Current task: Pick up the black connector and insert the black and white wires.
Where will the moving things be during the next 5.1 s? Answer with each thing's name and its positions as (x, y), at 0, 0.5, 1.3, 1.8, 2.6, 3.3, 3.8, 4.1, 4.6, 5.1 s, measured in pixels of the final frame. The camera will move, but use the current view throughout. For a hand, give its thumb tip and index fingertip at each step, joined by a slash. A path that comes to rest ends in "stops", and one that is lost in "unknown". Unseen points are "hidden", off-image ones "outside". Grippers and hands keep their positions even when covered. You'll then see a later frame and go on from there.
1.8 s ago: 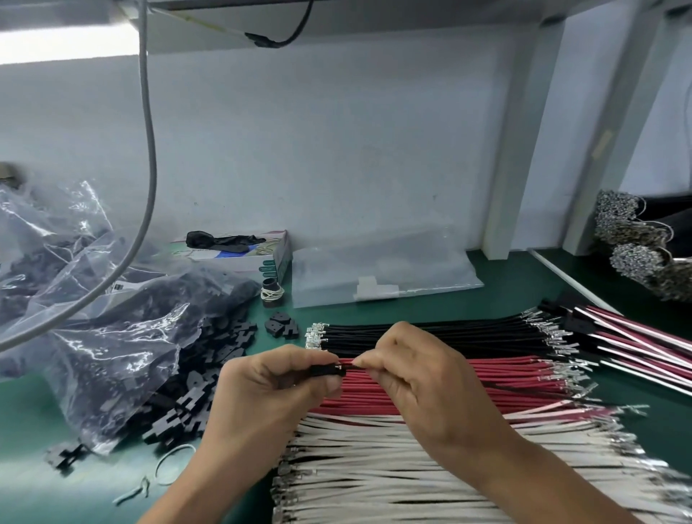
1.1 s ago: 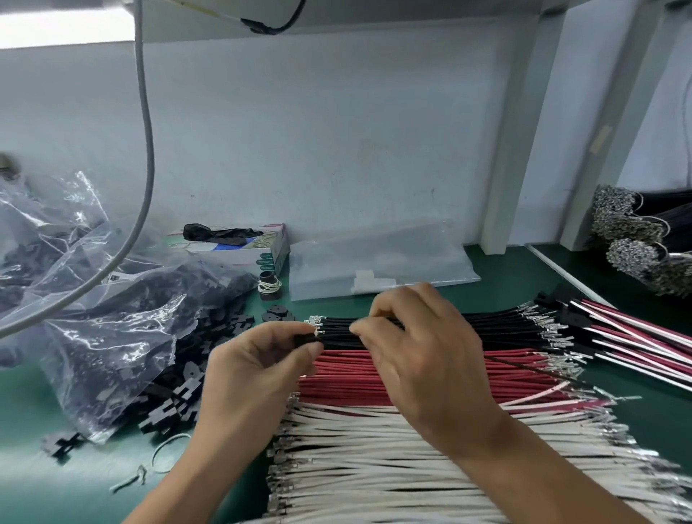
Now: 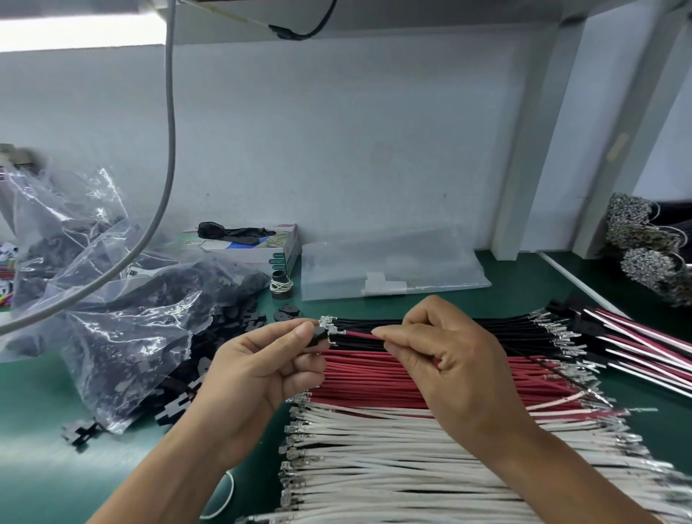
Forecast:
black plastic connector: (318, 336) (322, 346) (325, 359) (337, 370) (319, 349) (319, 348) (330, 368) (332, 369) (309, 312) (526, 196)
black wire: (519, 354) (484, 312) (495, 345) (502, 367) hidden hidden hidden hidden (363, 326) (602, 224)
red wire: (365, 336) (365, 351) (361, 361) (359, 378) (465, 362) hidden hidden hidden (363, 322) (602, 220)
white wire: hidden hidden hidden hidden (338, 410) (519, 391) (509, 402) (508, 398) (391, 323) (624, 225)
left hand: (306, 335)/(321, 332) (322, 339)/(329, 344) (337, 374)/(335, 347) (346, 380)/(346, 360) (328, 359)/(328, 338) (327, 365)/(327, 341) (341, 384)/(341, 358) (344, 387)/(344, 359) (287, 316)/(293, 295) (262, 357)/(257, 355)
right hand: (390, 341)/(373, 325) (386, 351)/(372, 342) (372, 361)/(375, 368) (362, 372)/(369, 382) (349, 407)/(348, 411) (370, 356)/(373, 360) (361, 371)/(366, 379) (361, 368)/(370, 378) (399, 327)/(396, 327) (637, 228)/(630, 226)

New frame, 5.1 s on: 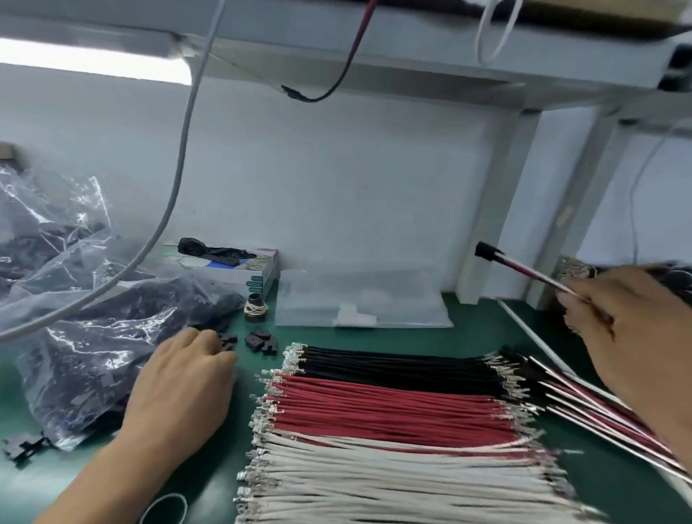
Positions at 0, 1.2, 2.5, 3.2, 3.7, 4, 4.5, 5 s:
black plastic connector: hidden hidden (301, 389) (313, 411) (312, 401) (284, 362) (275, 352) (295, 361)
black wire: hidden hidden (349, 389) (341, 411) (337, 398) (354, 369) (353, 359) (353, 358)
red wire: hidden hidden hidden hidden hidden hidden (332, 387) (349, 369)
left hand: (231, 379)/(226, 377) (248, 376)/(238, 365) (319, 407)/(326, 378) (332, 426)/(339, 406) (330, 416)/(337, 397) (297, 375)/(300, 346) (283, 364)/(285, 339) (304, 378)/(305, 359)
right hand: (571, 290)/(567, 287) (337, 348)/(335, 351) (364, 392)/(360, 388) (350, 411)/(347, 413) (338, 395)/(343, 402) (350, 391)/(348, 389) (351, 392)/(344, 391) (371, 376)/(359, 365)

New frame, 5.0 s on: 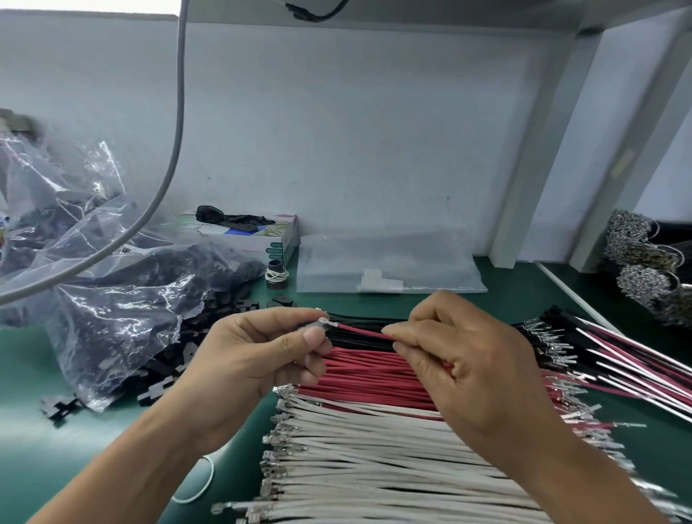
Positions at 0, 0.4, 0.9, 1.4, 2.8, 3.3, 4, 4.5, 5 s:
black plastic connector: (314, 325) (324, 329) (321, 338) (332, 352) (313, 345) (316, 346) (311, 344) (323, 362) (320, 364)
black wire: (377, 322) (377, 320) (387, 320) (515, 369) hidden hidden hidden hidden hidden
red wire: (373, 334) (377, 327) (373, 342) (356, 353) (452, 363) (459, 365) hidden hidden hidden
white wire: hidden hidden hidden hidden hidden (330, 423) (373, 358) (368, 365) (364, 373)
left hand: (323, 342)/(325, 324) (321, 337)/(330, 328) (316, 337)/(329, 337) (336, 349)/(335, 347) (327, 355)/(327, 340) (332, 356)/(331, 339) (322, 363)/(324, 339) (335, 380)/(340, 360) (335, 383)/(338, 363)
right hand: (398, 340)/(384, 330) (407, 332)/(395, 319) (409, 347)/(393, 330) (376, 366)/(364, 356) (328, 454)/(327, 436) (324, 425)/(336, 404) (387, 357)/(392, 371) (383, 360)/(388, 372) (377, 366)/(380, 380)

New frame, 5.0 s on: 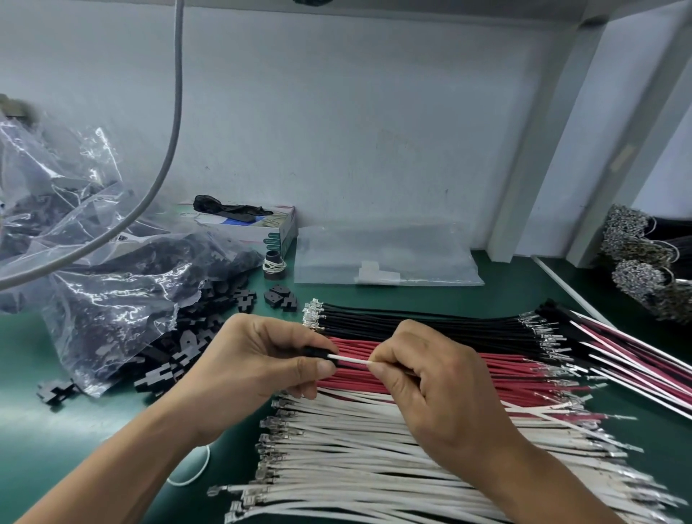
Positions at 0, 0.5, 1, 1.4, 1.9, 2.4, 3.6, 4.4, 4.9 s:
black plastic connector: (316, 352) (305, 324) (448, 204) hidden hidden hidden hidden hidden hidden
black wire: hidden (360, 339) (556, 246) hidden hidden hidden hidden hidden hidden
red wire: hidden (360, 336) (556, 242) hidden hidden hidden hidden hidden hidden
white wire: (359, 361) (360, 333) (574, 245) hidden hidden hidden hidden hidden hidden
black plastic connector: hidden hidden hidden hidden hidden (259, 316) (313, 324) (322, 340) (324, 340)
black wire: hidden hidden hidden hidden hidden (364, 303) (528, 355) (519, 364) (500, 368)
left hand: (330, 370)/(333, 351) (310, 343)/(316, 323) (253, 326)/(256, 298) (255, 334)/(258, 327) (253, 308)/(258, 297) (273, 333)/(283, 313) (321, 341)/(319, 311) (333, 357)/(327, 332) (328, 356)/(330, 328)
right hand: (372, 355)/(375, 369) (374, 334)/(376, 336) (589, 251)/(574, 242) (686, 351)/(665, 351) (372, 303)/(369, 307) (383, 288)/(375, 291) (390, 325)/(385, 324) (382, 343)/(375, 341) (367, 344)/(363, 346)

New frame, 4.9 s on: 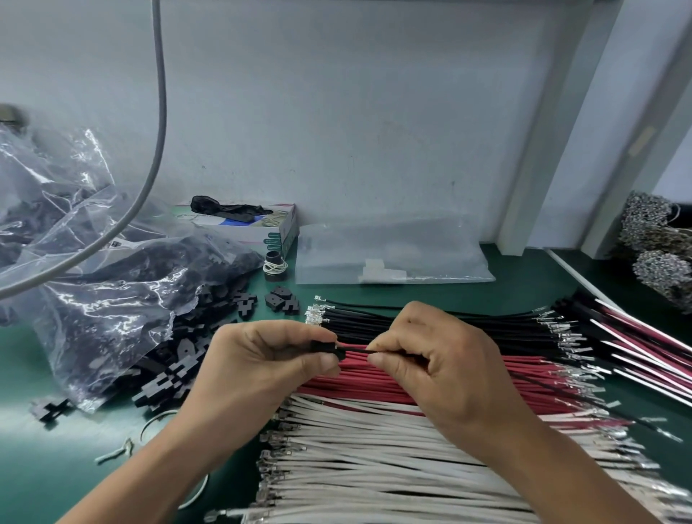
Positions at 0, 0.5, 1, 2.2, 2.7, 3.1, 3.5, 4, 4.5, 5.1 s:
black plastic connector: (327, 349) (329, 357) (300, 326) (315, 326) (323, 343) (320, 350) (319, 353) (314, 343) (313, 345) (307, 343)
black wire: (519, 377) (512, 387) (359, 331) (492, 319) (492, 321) hidden hidden hidden hidden hidden
red wire: hidden hidden hidden (357, 331) (349, 344) (354, 350) (349, 355) (458, 359) (456, 360) (354, 351)
white wire: hidden hidden hidden hidden hidden hidden hidden hidden (319, 449) (398, 353)
left hand: (331, 367)/(333, 335) (336, 372)/(337, 342) (314, 336)/(311, 315) (306, 321)/(321, 322) (321, 333)/(329, 334) (332, 370)/(337, 340) (335, 367)/(340, 343) (326, 358)/(327, 336) stops
right hand: (373, 353)/(369, 354) (366, 349)/(370, 356) (363, 371)/(361, 356) (375, 332)/(368, 330) (366, 336)/(367, 341) (368, 344)/(371, 349) (360, 354)/(361, 361) (307, 456)/(315, 429) (323, 437)/(325, 430) (369, 355)/(363, 354)

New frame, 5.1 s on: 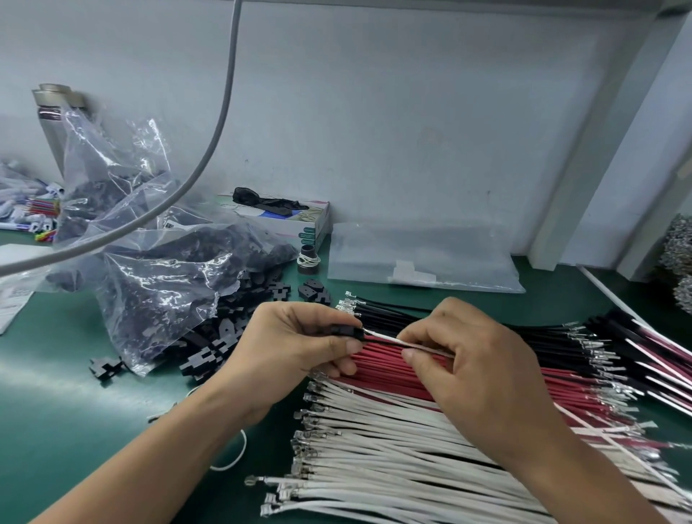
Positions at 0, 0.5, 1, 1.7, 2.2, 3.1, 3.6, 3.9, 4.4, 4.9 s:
black plastic connector: (345, 332) (347, 330) (348, 346) (326, 303) (508, 62) hidden hidden hidden hidden hidden
black wire: hidden hidden hidden (391, 319) (619, 158) hidden hidden hidden hidden hidden
red wire: (389, 344) hidden hidden (393, 312) (634, 153) hidden hidden hidden hidden hidden
white wire: (432, 350) (389, 338) (379, 352) (434, 335) (669, 164) hidden hidden hidden hidden hidden
black plastic connector: hidden hidden hidden hidden hidden hidden hidden hidden (284, 316) (322, 322)
left hand: (358, 350)/(362, 325) (363, 350)/(362, 326) (367, 361)/(370, 338) (340, 320)/(346, 302) (269, 324)/(270, 319) (293, 326)/(278, 319) unknown
right hand: (403, 349)/(398, 347) (405, 341)/(404, 341) (389, 357)/(387, 351) (408, 327)/(406, 326) (674, 181)/(631, 177) (435, 320)/(422, 290) (421, 363)/(422, 346) (443, 351)/(436, 328) (434, 328)/(446, 335) (435, 329)/(434, 330)

